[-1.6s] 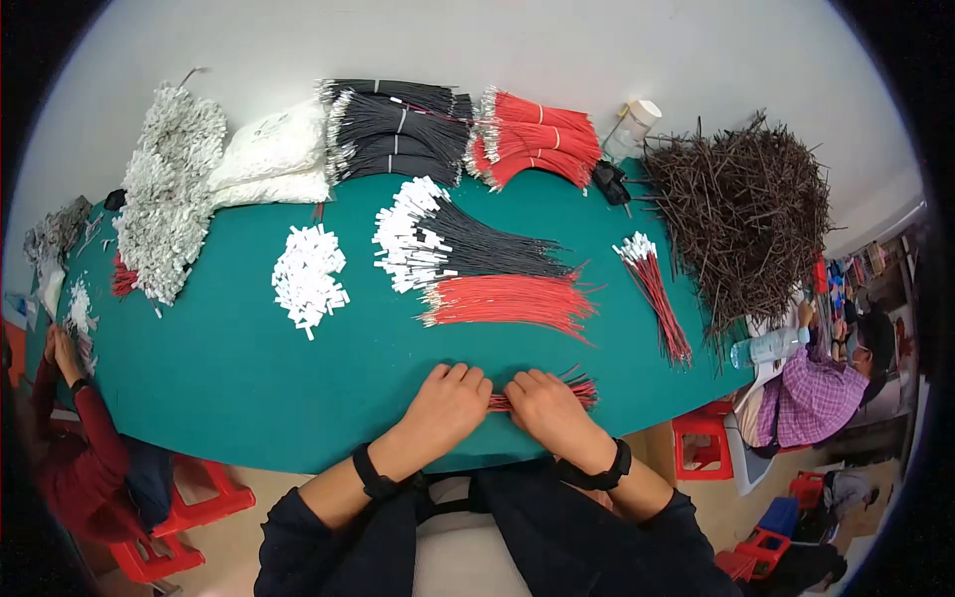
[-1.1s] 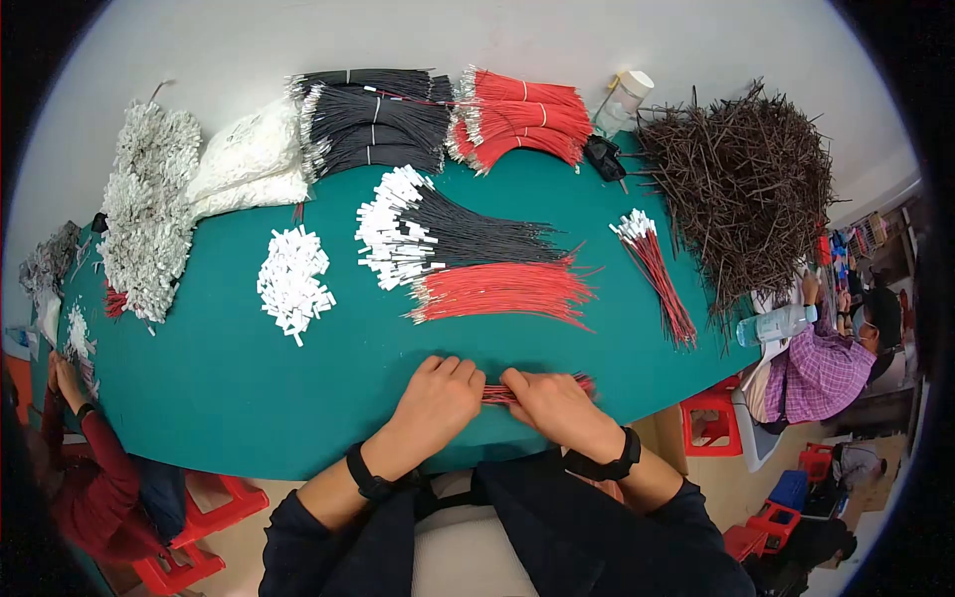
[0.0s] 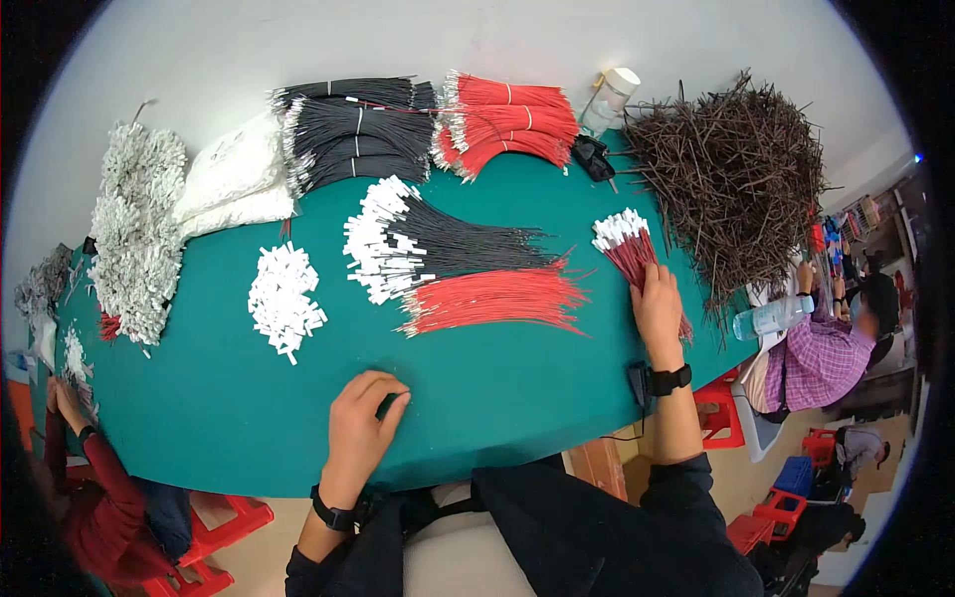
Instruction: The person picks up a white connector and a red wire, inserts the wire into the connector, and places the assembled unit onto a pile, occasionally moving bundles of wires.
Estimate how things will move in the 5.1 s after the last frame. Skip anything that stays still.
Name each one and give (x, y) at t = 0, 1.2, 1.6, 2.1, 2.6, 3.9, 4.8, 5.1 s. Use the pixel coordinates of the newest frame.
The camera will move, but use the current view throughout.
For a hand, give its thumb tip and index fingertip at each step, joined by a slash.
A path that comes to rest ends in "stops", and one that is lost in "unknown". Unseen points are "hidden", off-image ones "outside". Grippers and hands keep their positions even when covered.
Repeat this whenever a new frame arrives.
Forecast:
red wire: hidden hidden hidden hidden (463, 303) (443, 354) (442, 363) (441, 366)
left hand: (406, 398)/(400, 391) (395, 307)/(364, 269) (366, 250)/(336, 234) (370, 260)/(354, 246) (383, 311)/(377, 307) (409, 360)/(414, 351) (408, 363)/(412, 352) (413, 371)/(416, 359)
right hand: (636, 283)/(647, 273) (484, 325)/(464, 287) (478, 333)/(456, 298) (473, 322)/(465, 295) (463, 309)/(464, 301) (461, 352)/(460, 346) unknown

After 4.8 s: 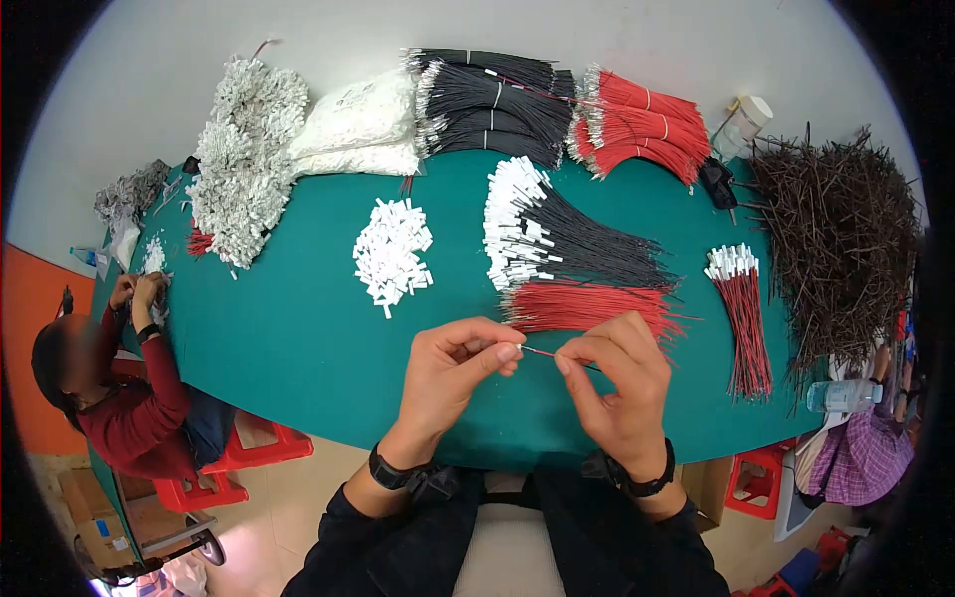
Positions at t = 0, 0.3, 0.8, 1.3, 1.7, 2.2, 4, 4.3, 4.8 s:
black wire with white connector: (537, 352) (537, 359) (535, 363) (536, 367) (552, 399) stops
red wire: (547, 356) (546, 359) (541, 363) (543, 367) (558, 393) stops
black wire with white connector: hidden hidden hidden hidden hidden (513, 277) (537, 347) stops
red wire: hidden hidden hidden hidden hidden (571, 307) (552, 350) (546, 355) (545, 356)
left hand: (511, 346)/(518, 336) (514, 356)/(521, 344) (517, 363)/(519, 353) (522, 369)/(526, 361) (511, 375)/(512, 359) (498, 286)/(496, 275) (517, 339)/(519, 335) (520, 348)/(523, 340) (522, 353)/(525, 346)

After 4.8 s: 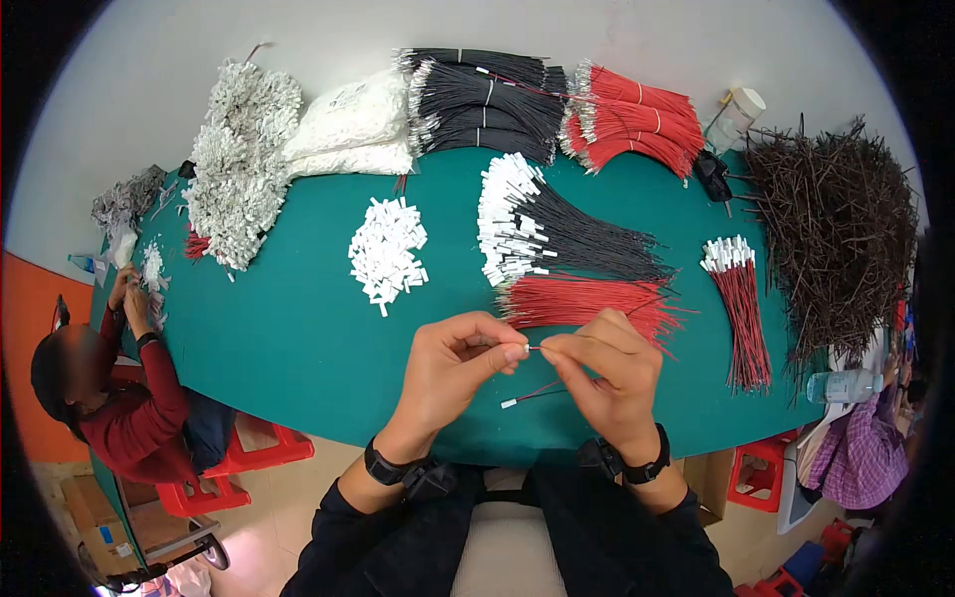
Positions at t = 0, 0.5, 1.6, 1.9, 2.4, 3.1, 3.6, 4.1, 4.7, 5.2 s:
black wire with white connector: (533, 348) (532, 351) (548, 398) (548, 398) (548, 398) (548, 398) (548, 398) (548, 398) hidden hidden
red wire: (540, 349) (537, 353) (550, 399) (550, 399) (550, 399) (550, 399) (550, 399) (550, 399) hidden hidden
black wire with white connector: hidden hidden (517, 228) (528, 286) (523, 320) (527, 330) (526, 333) (536, 362) (550, 397) (550, 397)
red wire: hidden hidden (553, 300) (556, 304) (542, 324) (539, 331) (533, 334) (546, 364) (554, 399) (554, 399)
black wire with white connector: hidden hidden hidden hidden hidden hidden hidden hidden (497, 234) (517, 248)
red wire: hidden hidden hidden hidden hidden hidden hidden hidden (570, 283) (583, 262)
left hand: (517, 347)/(520, 339) (520, 352)/(521, 346) (502, 236)/(501, 229) (493, 284)/(495, 277) (499, 316)/(504, 308) (505, 329)/(510, 318) (509, 335)/(512, 327) (510, 364)/(513, 356) (488, 230)/(471, 225) (484, 249)/(484, 240)
right hand: (551, 354)/(550, 344) (545, 354)/(550, 343) (550, 299)/(554, 298) (562, 306)/(563, 303) (550, 328)/(551, 316) (550, 333)/(553, 327) (538, 339)/(542, 333) (565, 375)/(571, 363) (564, 287)/(572, 280) (586, 265)/(590, 263)

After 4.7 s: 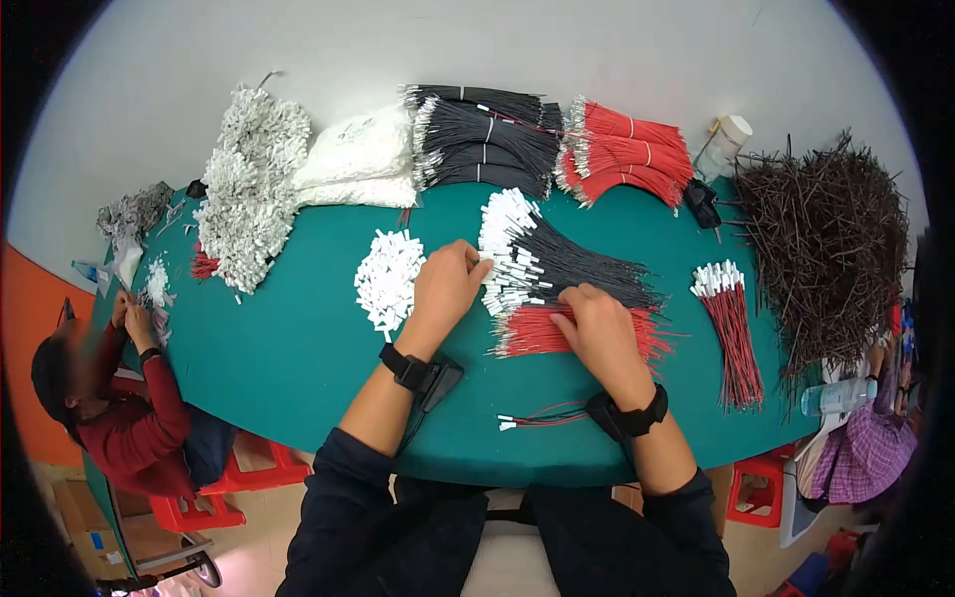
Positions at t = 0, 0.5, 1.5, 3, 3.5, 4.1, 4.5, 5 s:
black wire with white connector: (495, 266) (514, 279) (511, 328) (527, 370) (525, 375) (536, 392) (548, 418) (548, 418)
red wire: (564, 312) (576, 292) (546, 360) (541, 371) (532, 375) (546, 391) (551, 418) (551, 418)
left hand: (487, 263)/(471, 257) (484, 280)/(484, 271) (489, 331)/(492, 315) (509, 374)/(511, 359) (511, 382)/(510, 369) (507, 392)/(505, 383) (483, 278)/(479, 267) (472, 305)/(475, 297)
right hand: (558, 315)/(566, 309) (579, 294)/(583, 293) (542, 368)/(543, 357) (553, 374)/(553, 368) (540, 379)/(542, 370) (565, 410)/(567, 394) (560, 346)/(564, 332) (553, 333)/(551, 325)

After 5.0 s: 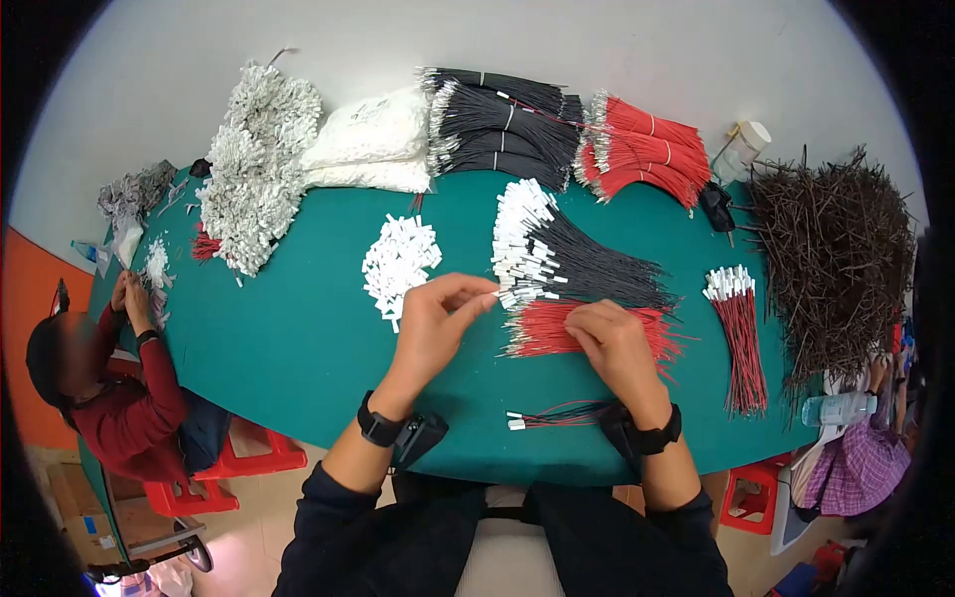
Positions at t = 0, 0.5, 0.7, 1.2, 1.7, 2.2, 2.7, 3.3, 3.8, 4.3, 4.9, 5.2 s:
black wire with white connector: (516, 296) (535, 346) (540, 351) (542, 357) (539, 361) (540, 362) (555, 408) (556, 414) (556, 414) hidden hidden hidden
red wire: (569, 327) (560, 351) (565, 353) (561, 360) (549, 365) (546, 363) (566, 405) (561, 416) (561, 416) hidden hidden hidden
black wire with white connector: hidden hidden hidden hidden hidden hidden hidden (524, 213) (549, 290) (537, 333) (541, 346) (542, 349)
red wire: hidden hidden hidden hidden hidden hidden hidden (572, 322) (587, 315) (566, 340) (556, 348) (554, 350)
left hand: (488, 297)/(491, 289) (510, 345)/(520, 336) (515, 351)/(526, 341) (519, 354)/(530, 344) (522, 360)/(530, 349) (529, 363)/(536, 355) (516, 397)/(521, 383) (515, 220)/(515, 211) (521, 292)/(517, 290) (520, 339)/(524, 323) (524, 348)/(528, 341) (527, 349)/(531, 346)
right hand: (569, 330)/(568, 322) (571, 356)/(574, 344) (572, 357)/(576, 346) (570, 363)/(575, 355) (560, 363)/(564, 359) (553, 367)/(559, 361) (593, 404)/(594, 391) (570, 329)/(571, 317) (597, 328)/(599, 319) (573, 348)/(581, 335) (565, 354)/(571, 344) (564, 358)/(566, 347)

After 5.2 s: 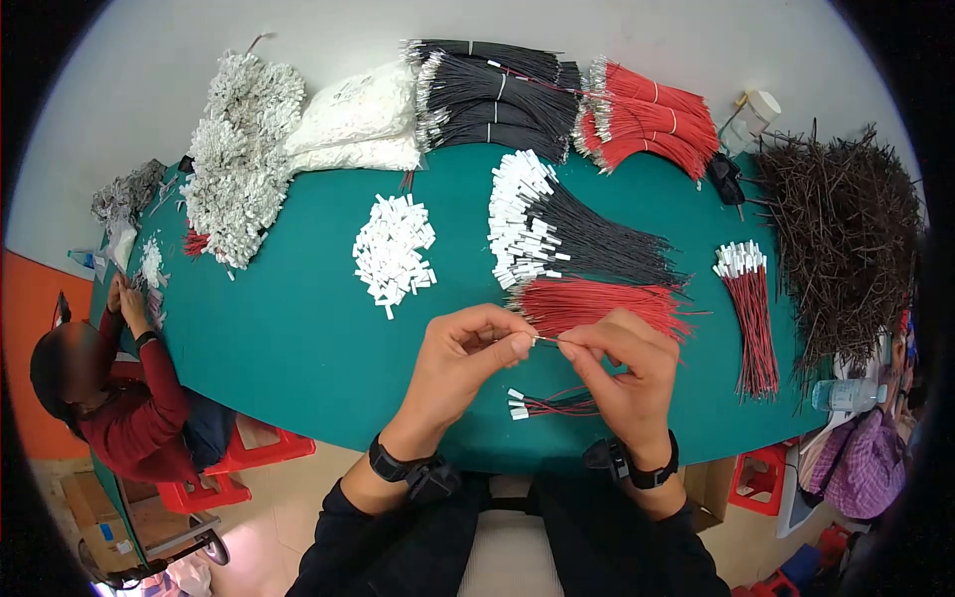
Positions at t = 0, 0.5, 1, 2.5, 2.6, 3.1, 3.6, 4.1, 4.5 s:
black wire with white connector: (542, 339) (542, 341) (538, 339) (547, 367) (557, 399) (561, 404) (561, 404) hidden hidden
red wire: (555, 340) (557, 344) (558, 344) (559, 369) (564, 397) (565, 404) (565, 404) hidden hidden
black wire with white connector: hidden hidden hidden hidden hidden (527, 258) (528, 301) (529, 328) (525, 338)
red wire: hidden hidden hidden hidden hidden (572, 310) (577, 318) (546, 337) (538, 341)
left hand: (526, 337)/(530, 333) (529, 337)/(532, 331) (520, 332)/(525, 325) (519, 365)/(518, 356) (518, 376)/(519, 365) (525, 268)/(523, 252) (504, 305)/(503, 298) (511, 330)/(514, 322) (509, 337)/(511, 329)
right hand: (566, 347)/(569, 335) (567, 349)/(570, 339) (572, 347)/(577, 340) (588, 388)/(589, 375) (599, 390)/(600, 376) (574, 316)/(574, 305) (573, 325)/(582, 315) (558, 340)/(563, 332) (553, 343)/(553, 335)

